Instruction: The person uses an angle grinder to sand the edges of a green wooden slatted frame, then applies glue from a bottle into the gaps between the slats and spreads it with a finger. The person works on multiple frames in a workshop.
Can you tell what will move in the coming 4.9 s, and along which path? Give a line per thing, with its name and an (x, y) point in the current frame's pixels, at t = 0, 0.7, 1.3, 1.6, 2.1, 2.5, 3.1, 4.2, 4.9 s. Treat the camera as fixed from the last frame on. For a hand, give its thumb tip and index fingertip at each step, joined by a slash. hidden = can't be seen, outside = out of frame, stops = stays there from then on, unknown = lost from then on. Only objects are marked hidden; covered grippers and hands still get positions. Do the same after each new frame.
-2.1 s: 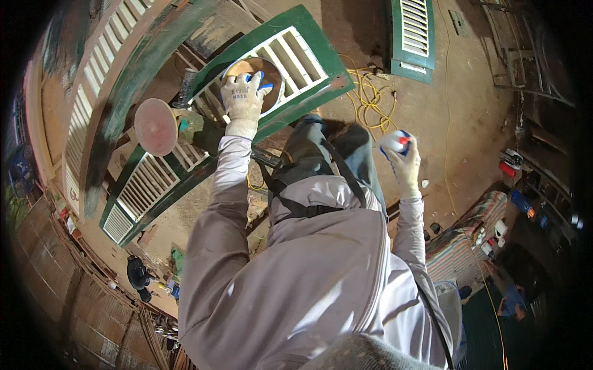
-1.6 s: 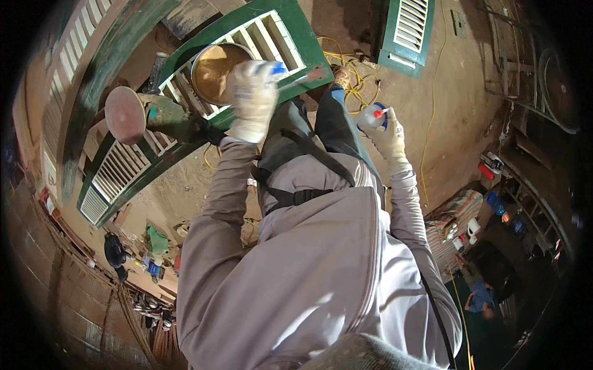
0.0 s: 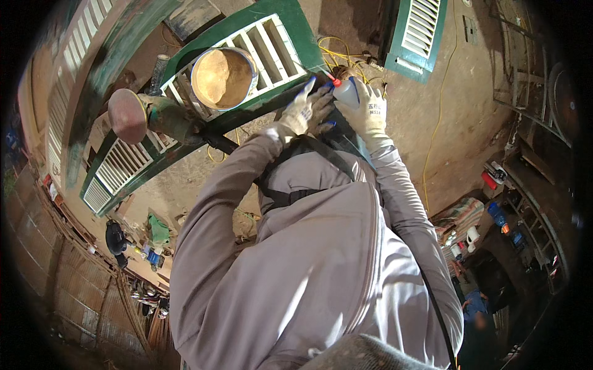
white glue bottle with red nozzle: (346, 92) (345, 91) (340, 94) (347, 81) (344, 86) (365, 95) (369, 81) (318, 32) (333, 29)
left hand: (317, 103)/(328, 86) (273, 113)/(272, 100) (234, 92)/(220, 84) (230, 92)/(223, 91) (293, 15)/(284, 9) (315, 32)/(292, 5) (317, 43)/(290, 18) (309, 54)/(274, 38) (313, 54)/(276, 38)
right hand: (337, 104)/(355, 78) (335, 100)/(356, 79) (331, 105)/(350, 83) (333, 90)/(356, 68) (334, 93)/(359, 73) (357, 100)/(378, 84) (359, 88)/(377, 69) (311, 44)/(324, 19) (325, 36)/(341, 18)

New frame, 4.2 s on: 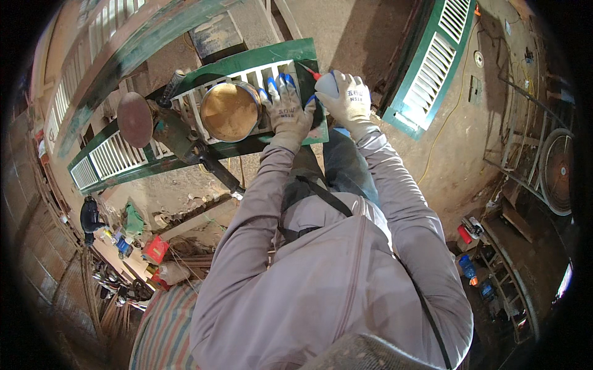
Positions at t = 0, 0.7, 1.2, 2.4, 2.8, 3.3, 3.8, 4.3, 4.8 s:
white glue bottle with red nozzle: (326, 85) (341, 85) (342, 86) (328, 113) (263, 139) (307, 158) (305, 160) (312, 155) (343, 130)
round metal tin of sawdust: (230, 111) (230, 111) (230, 111) (230, 111) (232, 109) (279, 122) stops
left hand: (313, 102)/(286, 79) (317, 102)/(287, 80) (321, 100)/(290, 75) (230, 102)/(225, 99) (229, 109)/(225, 108) (219, 69)/(214, 64) (220, 63)/(220, 58) (216, 68)/(221, 57) (216, 72)/(210, 50)
right hand: (317, 96)/(335, 73) (332, 91)/(351, 75) (331, 91)/(350, 73) (317, 127)/(330, 100) (270, 153)/(260, 123) (308, 170)/(304, 141) (303, 173)/(305, 140) (308, 168)/(313, 134) (335, 143)/(348, 112)

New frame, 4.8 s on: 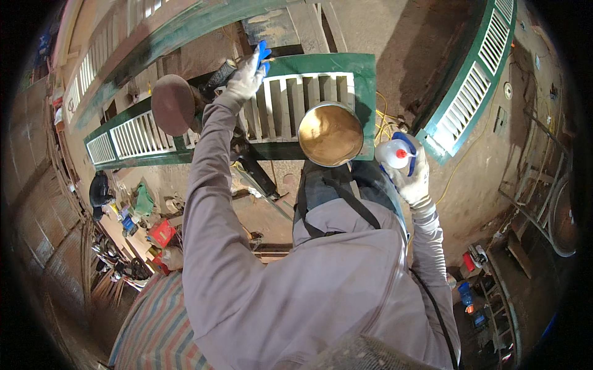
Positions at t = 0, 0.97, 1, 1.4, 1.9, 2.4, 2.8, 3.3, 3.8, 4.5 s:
white glue bottle with red nozzle: (394, 154) (365, 143) (366, 144) (360, 147) (368, 152) (371, 133) (366, 102) (311, 78) stops
left hand: (265, 68)/(262, 45) (322, 105)/(326, 79) (317, 106)/(319, 81) (330, 126)/(336, 104) (300, 64)/(294, 54) (339, 95)/(338, 60) (288, 98)/(266, 73) (280, 90)/(249, 80) stops
right hand: (384, 165)/(402, 137) (354, 153)/(374, 126) (354, 153)/(375, 126) (351, 158)/(371, 132) (358, 160)/(379, 136) (361, 141)/(380, 120) (350, 111)/(376, 89) (304, 90)/(318, 64) stops

